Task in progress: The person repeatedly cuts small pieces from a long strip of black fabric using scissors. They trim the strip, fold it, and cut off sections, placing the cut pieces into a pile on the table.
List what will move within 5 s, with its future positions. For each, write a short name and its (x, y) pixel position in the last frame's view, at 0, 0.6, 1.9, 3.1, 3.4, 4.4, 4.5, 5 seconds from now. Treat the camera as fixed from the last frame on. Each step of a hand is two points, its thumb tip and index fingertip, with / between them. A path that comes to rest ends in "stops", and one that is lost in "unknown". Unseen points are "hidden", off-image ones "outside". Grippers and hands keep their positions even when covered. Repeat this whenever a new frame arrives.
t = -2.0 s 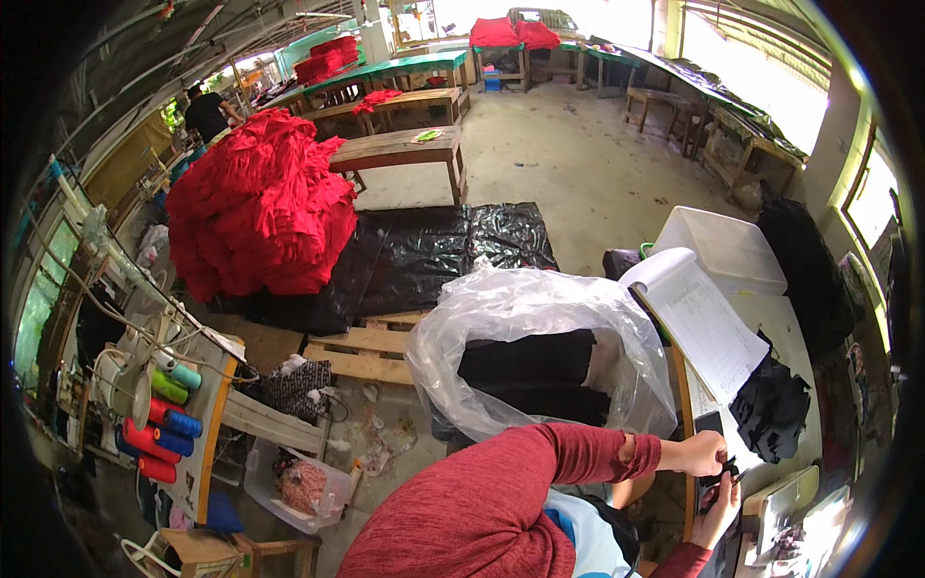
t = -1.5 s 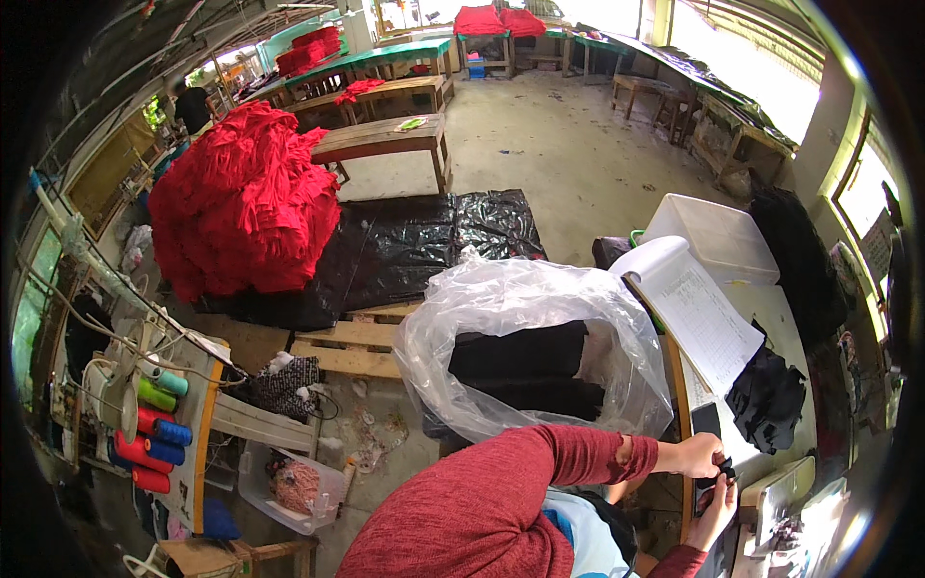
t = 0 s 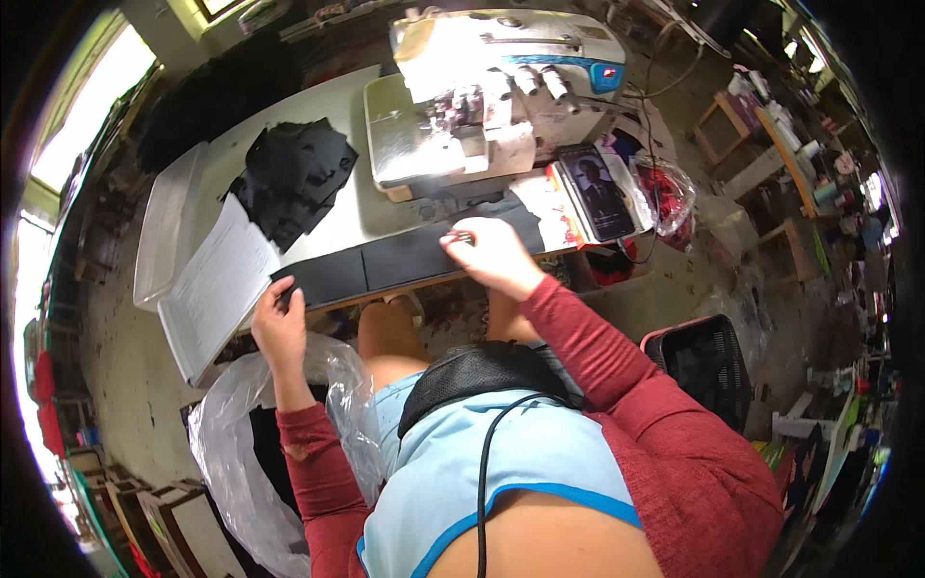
small thread snips scissors: (460, 237) (545, 224) (530, 219) (483, 166) (470, 192) (419, 134) (431, 137) (500, 224)
black fabric strip: (434, 251) (462, 249) (460, 253) (448, 180) (438, 167) (349, 139) (336, 127) hidden
left hand: (295, 291)/(290, 280) (363, 260)/(356, 248) (418, 297)/(445, 293) (436, 201)/(435, 170) (434, 195)/(425, 160) (337, 159)/(342, 128) (318, 146)/(320, 118) (267, 247)/(265, 248)
right hand: (445, 244)/(455, 246) (537, 231)/(546, 228) (543, 227)/(531, 212) (464, 178)/(469, 166) (462, 197)/(456, 162) (422, 142)/(424, 126) (435, 140)/(437, 125) (495, 233)/(504, 217)

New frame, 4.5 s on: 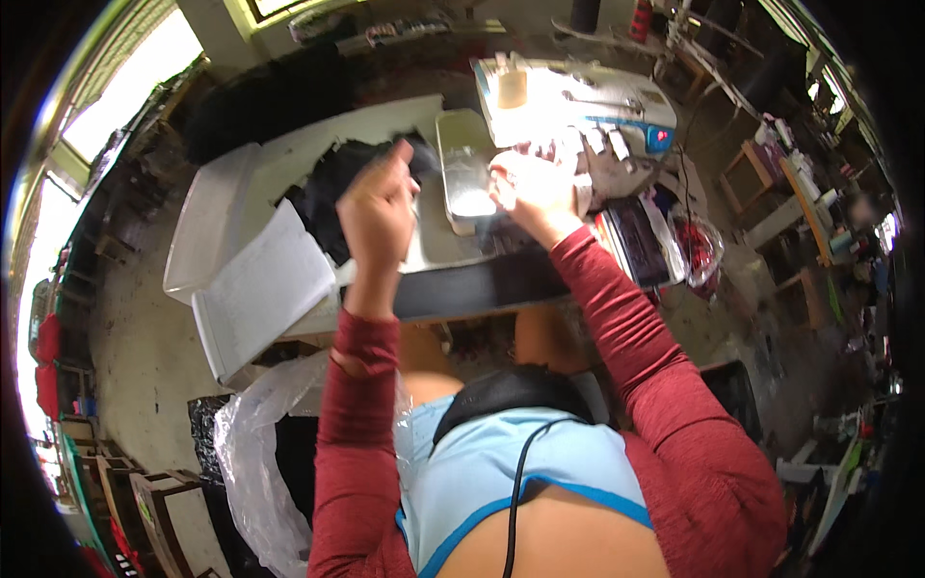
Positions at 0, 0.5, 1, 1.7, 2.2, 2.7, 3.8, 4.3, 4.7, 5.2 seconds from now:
small thread snips scissors: (496, 176) (546, 263) (584, 262) (491, 277) (582, 257) (582, 253) (526, 188) (531, 224) (516, 232) (500, 186)
black fabric strip: (470, 286) (470, 286) (460, 287) (507, 277) (510, 279) (514, 275) (464, 199) (500, 208) (485, 238) (418, 179)
left hand: (395, 172)/(401, 145) (321, 261)/(318, 263) (342, 304)/(334, 310) (466, 297)/(468, 293) (423, 293)/(421, 293) (470, 280)/(451, 285) (411, 177)/(409, 161) (499, 234)/(491, 198) (478, 197)/(476, 173) (408, 178)/(403, 162)
right hand: (500, 180)/(502, 165) (541, 271)/(549, 256) (583, 271)/(585, 256) (475, 286)/(472, 291) (577, 270)/(581, 248) (578, 265)/(584, 248) (525, 217)/(528, 220) (519, 227)/(519, 197) (524, 239)/(516, 205) (496, 194)/(501, 180)

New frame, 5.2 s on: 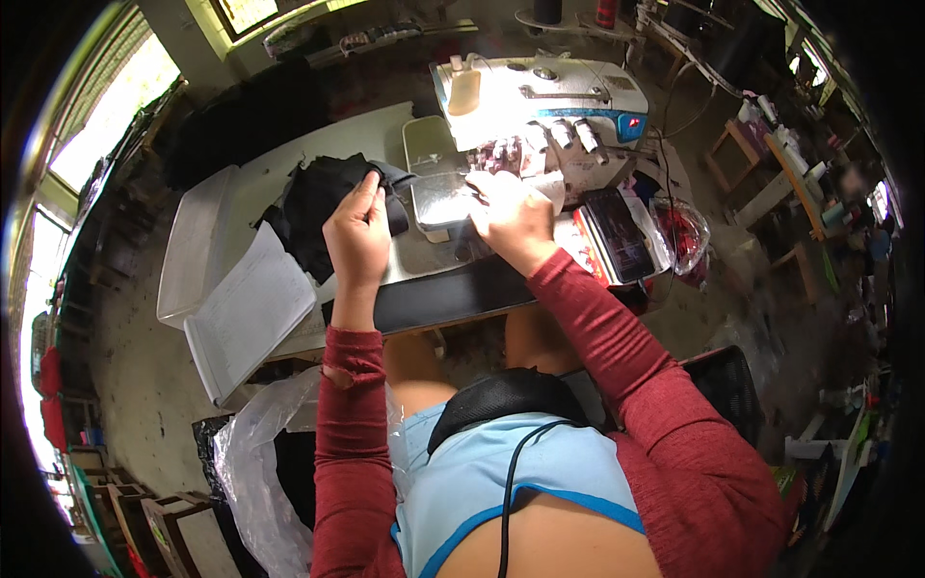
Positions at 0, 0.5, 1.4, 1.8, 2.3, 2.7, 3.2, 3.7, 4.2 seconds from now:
small thread snips scissors: (474, 191) (523, 218) (579, 254) (514, 284) (439, 316) (563, 258) (563, 257) (568, 259) (565, 249)
black fabric strip: (441, 296) (441, 296) (441, 296) (439, 300) (476, 285) (492, 281) (495, 283) (494, 286) (501, 278)
left hand: (380, 191)/(374, 175) (293, 212)/(286, 208) (327, 318)/(322, 321) (360, 317)/(354, 318) (398, 307)/(424, 316) (398, 307)/(403, 314) (442, 292)/(422, 279) (413, 306)/(403, 306) (448, 287)/(433, 295)
right hand: (471, 199)/(475, 184) (508, 221)/(510, 201) (565, 259)/(569, 243) (498, 289)/(502, 282) (434, 325)/(441, 316) (553, 270)/(557, 256) (555, 269)/(565, 261) (556, 269)/(566, 272) (559, 262)/(565, 249)

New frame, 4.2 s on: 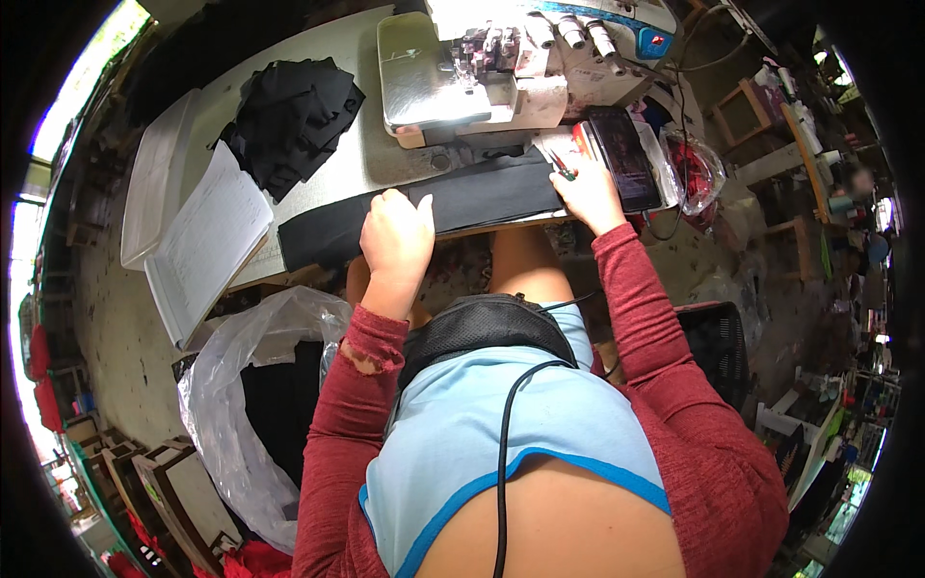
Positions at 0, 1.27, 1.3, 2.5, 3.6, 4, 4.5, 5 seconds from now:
small thread snips scissors: (561, 166) (507, 102) (508, 104) (488, 121) (560, 172) (579, 188) (575, 191) (569, 196)
black fabric strip: (484, 192) (431, 118) (446, 125) (351, 63) hidden hidden hidden hidden
black fabric strip: hidden (447, 203) (447, 203) (447, 203) (447, 203) (447, 203) (447, 203) (412, 209)
left hand: (423, 200)/(404, 208) (367, 98)/(370, 78) (394, 111)/(398, 87) (340, 62)/(344, 47) (348, 251)/(331, 234) (347, 248)/(333, 240) (337, 250)/(326, 247) (299, 262)/(288, 260)
right hand: (552, 180)/(561, 167) (488, 120)/(490, 117) (488, 120)/(491, 116) (474, 129)/(480, 104) (548, 180)/(558, 162) (565, 191)/(568, 173) (561, 195)/(565, 178) (556, 198)/(560, 181)

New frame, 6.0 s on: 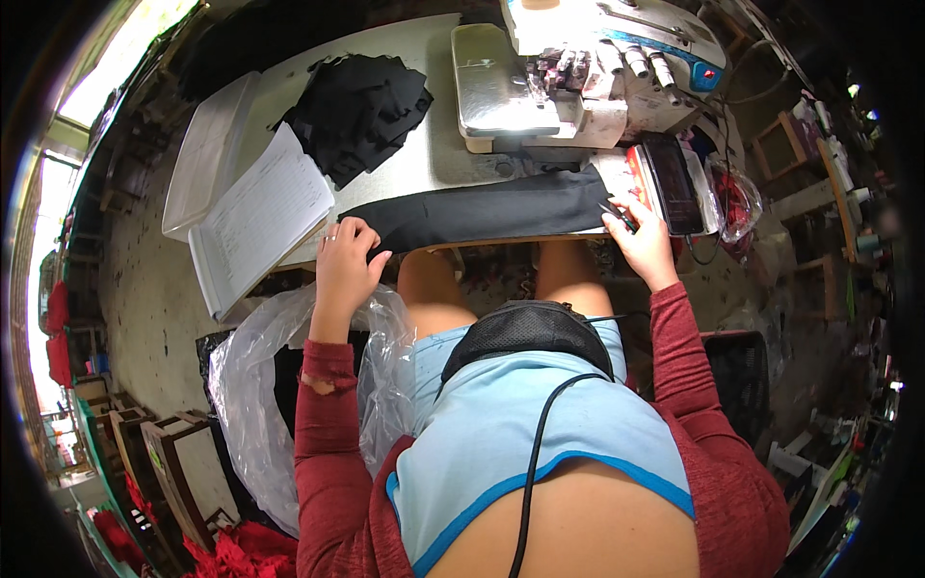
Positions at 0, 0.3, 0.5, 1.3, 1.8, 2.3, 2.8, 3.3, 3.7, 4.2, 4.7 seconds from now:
small thread snips scissors: (619, 215) (638, 216) (659, 214) hidden hidden hidden hidden hidden hidden hidden hidden
black fabric strip: (474, 212) (487, 213) (533, 201) (541, 203) (709, 191) (795, 214) (710, 146) (710, 147) (723, 141) (701, 136) (697, 145)
left hand: (385, 257)/(372, 244) (386, 244)/(376, 231) (498, 204)/(486, 201) (502, 218)/(492, 212) (529, 210)/(528, 202) (415, 246)/(416, 250) (374, 266)/(376, 265) (387, 258)/(388, 254) (265, 246)/(255, 230) (276, 231)/(275, 203) (277, 211)/(277, 198)
right hand: (608, 219)/(611, 204) (627, 218)/(629, 202) (653, 219)/(652, 205) (556, 222)/(547, 179) (758, 171)/(763, 163) (810, 185)/(820, 192) (722, 146)/(722, 141) (724, 143)/(715, 128) (722, 138)/(722, 126) (719, 121)/(720, 115) (692, 137)/(703, 134)

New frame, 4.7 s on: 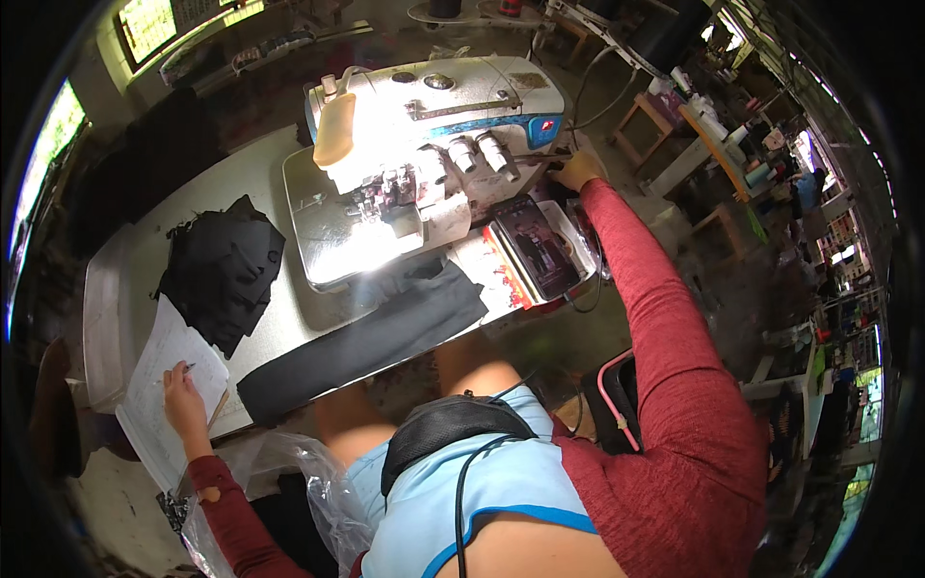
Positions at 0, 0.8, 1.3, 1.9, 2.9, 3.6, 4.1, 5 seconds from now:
small thread snips scissors: hidden hidden hidden (476, 410) (599, 283) (529, 285) (305, 405) (339, 337)
black fabric strip: (364, 344) (364, 344) (364, 344) (364, 344) (364, 344) (364, 344) (357, 341) (399, 325)
white pen: (182, 370) (177, 385) (241, 399) (470, 478) (590, 263) (573, 273) (585, 284) (585, 284)
left hand: (184, 378)/(180, 364) (193, 364)/(191, 359) (267, 375)/(271, 364) (469, 485)/(494, 483) (343, 457)/(345, 449) (252, 394)/(249, 402) (249, 400)/(246, 405) (307, 388)/(315, 382)
right hand: (550, 174)/(561, 165) (602, 147)/(601, 140) (566, 226)/(550, 226) (452, 447)/(437, 436) (599, 282)/(604, 278) (522, 285)/(518, 268) (314, 409)/(304, 400) (329, 363)/(333, 360)

